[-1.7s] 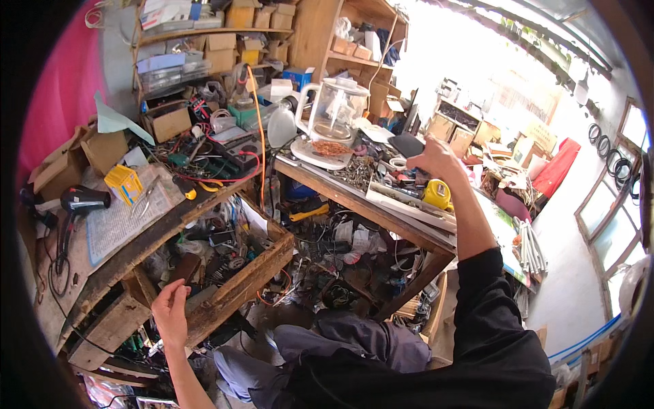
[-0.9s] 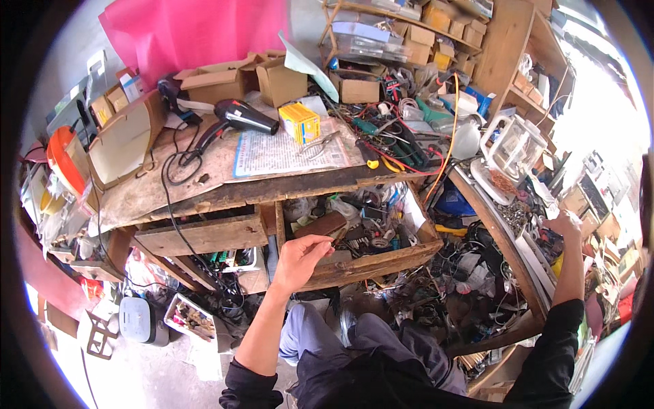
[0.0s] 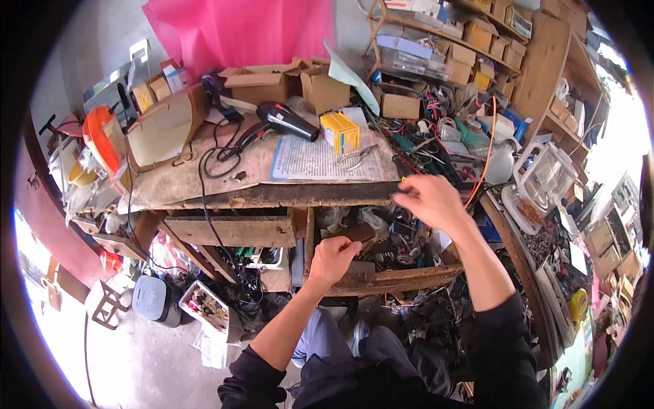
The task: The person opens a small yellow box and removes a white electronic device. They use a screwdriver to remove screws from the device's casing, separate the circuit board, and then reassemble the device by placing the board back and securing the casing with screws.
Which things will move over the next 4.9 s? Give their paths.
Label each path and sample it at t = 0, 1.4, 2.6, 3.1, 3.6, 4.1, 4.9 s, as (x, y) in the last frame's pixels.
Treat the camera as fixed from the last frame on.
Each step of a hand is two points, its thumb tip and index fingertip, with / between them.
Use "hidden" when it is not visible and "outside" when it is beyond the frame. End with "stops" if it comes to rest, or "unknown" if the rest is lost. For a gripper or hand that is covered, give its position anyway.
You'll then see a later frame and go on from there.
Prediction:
small yellow cardboard box: (339, 133) (346, 229) (323, 242) (332, 251) (324, 263) stops
left hand: (358, 245)/(353, 253) (317, 233)/(337, 222) (299, 262)/(307, 237) (308, 264)/(303, 232) (287, 265)/(306, 234) (282, 240)/(309, 231) (293, 244)/(313, 236)
right hand: (396, 198)/(405, 191) (377, 255)/(381, 216) (362, 269)/(365, 234) (365, 280)/(380, 265) (367, 298)/(372, 290) (354, 273)/(378, 262) (370, 254)/(365, 244)

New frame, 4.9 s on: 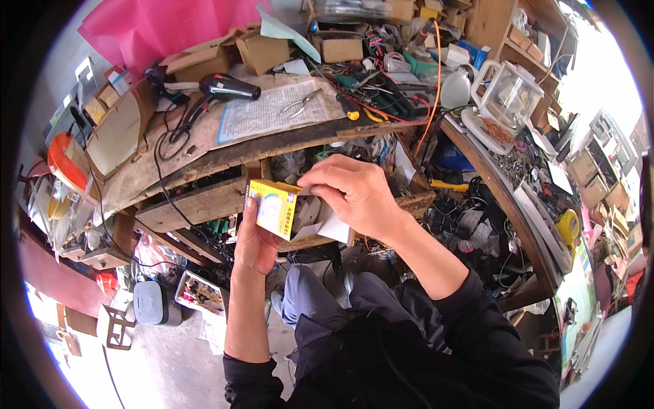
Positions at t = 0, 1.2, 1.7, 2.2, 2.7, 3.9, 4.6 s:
small yellow cardboard box: (276, 209) (278, 182) (264, 154) (221, 117) stops
white plug-in electronic device: hidden (326, 185) (327, 158) (336, 141) (339, 139) (309, 150) (311, 156)
left hand: (247, 200)/(268, 190) (258, 183)/(256, 173) (242, 153)/(247, 148) (205, 122)/(211, 123) (209, 120)/(191, 123) (301, 156)/(308, 157) (305, 160)/(308, 163)
right hand: (317, 191)/(308, 180) (320, 194)/(316, 167) (343, 174)/(346, 145) (361, 167)/(369, 134) (364, 167)/(376, 129) (355, 169)/(343, 156) (359, 168)/(350, 159)

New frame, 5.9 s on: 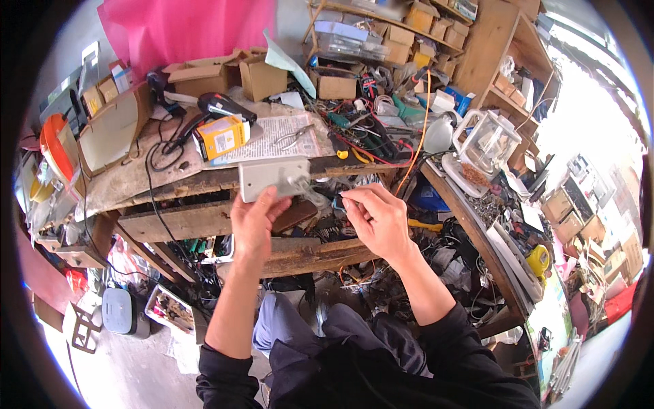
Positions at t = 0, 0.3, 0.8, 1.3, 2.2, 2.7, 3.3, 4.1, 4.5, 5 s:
white plug-in electronic device: (274, 179) (249, 140) (268, 140) (269, 138) (265, 141) (266, 149) (257, 146) (271, 154) stops
left hand: (268, 186)/(267, 179) (249, 145)/(241, 135) (261, 143)/(263, 133) (261, 141)/(263, 134) (260, 145)/(258, 140) (260, 149)/(254, 148) (251, 150)/(254, 142) (257, 155)/(266, 146) stops
right hand: (346, 204)/(348, 196) (352, 201)/(353, 198) (371, 229)/(374, 222) (374, 236)/(375, 225) (342, 158)/(345, 157) outside (313, 8)/(308, 13) (289, 178)/(298, 144) (286, 179)/(298, 146) (284, 179)/(295, 150)

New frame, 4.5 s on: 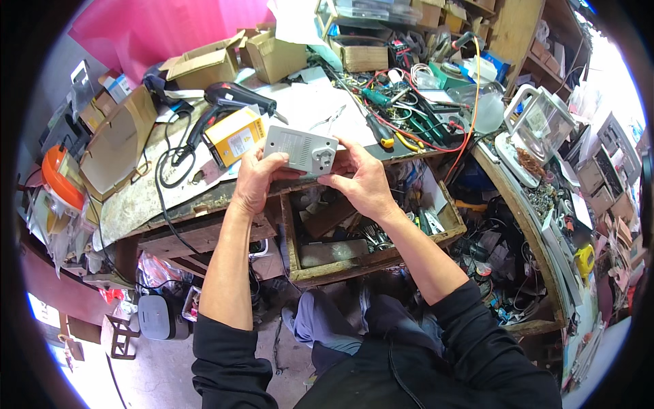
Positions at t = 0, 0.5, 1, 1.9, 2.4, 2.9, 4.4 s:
white plug-in electronic device: (300, 151) (301, 148) (301, 150) (282, 132) (279, 132) (287, 132) (292, 134)
long screwdriver with black and yellow handle: (375, 127) (375, 127) (375, 127) (375, 127) (375, 127) (372, 96) (447, 77)
left hand: (284, 154)/(291, 142) (285, 151)/(291, 141) (286, 152)/(289, 137) (272, 141)/(275, 129) (272, 140)/(270, 130) (283, 138)/(280, 130) (282, 137)/(284, 130)
right hand: (322, 180)/(331, 137) (320, 181)/(329, 142) (321, 183)/(331, 143) (420, 219)/(426, 208) (405, 160)/(411, 160) (385, 109)/(393, 100) (498, 88)/(522, 58)

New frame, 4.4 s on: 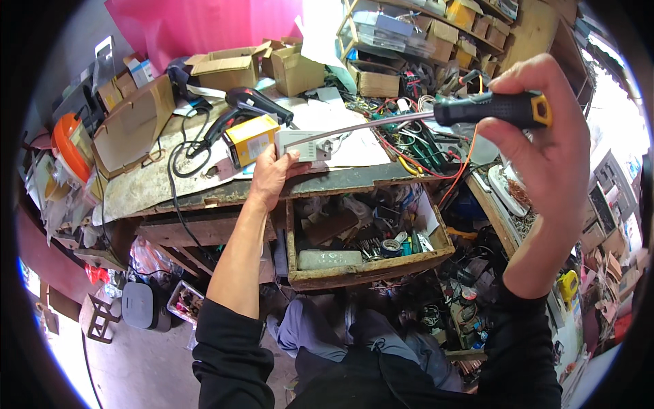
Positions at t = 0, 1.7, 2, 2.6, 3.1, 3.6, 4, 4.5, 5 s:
long screwdriver with black and yellow handle: (445, 112) (467, 103) (476, 108) (478, 112) (480, 106) (470, 103) (468, 92) (468, 98) (472, 112)
right hand: (482, 122)/(503, 100) (499, 104)/(501, 85) (490, 101)/(488, 66) (501, 108)/(507, 98) (514, 115)/(518, 77) (508, 93)/(494, 62) (503, 85)/(497, 54) (499, 93)/(501, 66) (503, 126)/(509, 126)

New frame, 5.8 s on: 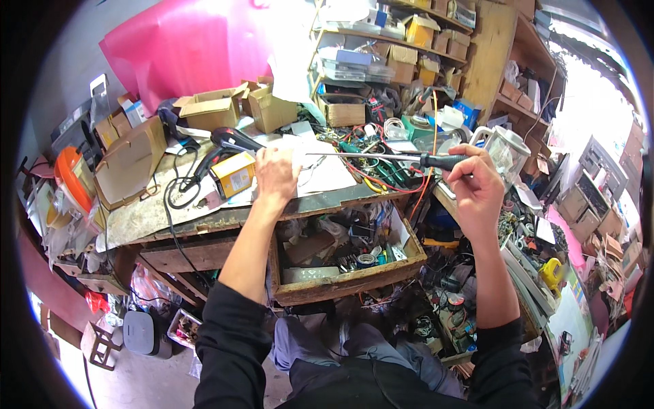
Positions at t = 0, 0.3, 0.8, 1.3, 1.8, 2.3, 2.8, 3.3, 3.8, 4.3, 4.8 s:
white plug-in electronic device: (296, 187) (296, 187) (296, 187) (281, 186) stops
long screwdriver with black and yellow handle: (421, 161) (426, 169) (439, 201) (414, 193) (400, 202) (403, 203) (400, 200) (388, 196) (382, 179) stops
left hand: (299, 164)/(292, 150) (308, 157)/(306, 154) (290, 149)/(280, 154) (277, 196)/(270, 171) stops
right hand: (453, 178)/(453, 177) (459, 190)/(456, 191) (467, 221)/(470, 222) (441, 206)/(447, 207) (431, 213)/(433, 213) (432, 212)/(435, 212) (431, 212)/(431, 212) (394, 193)/(426, 186) (387, 179)/(401, 153) (400, 187)/(409, 169) (408, 178)/(393, 145)

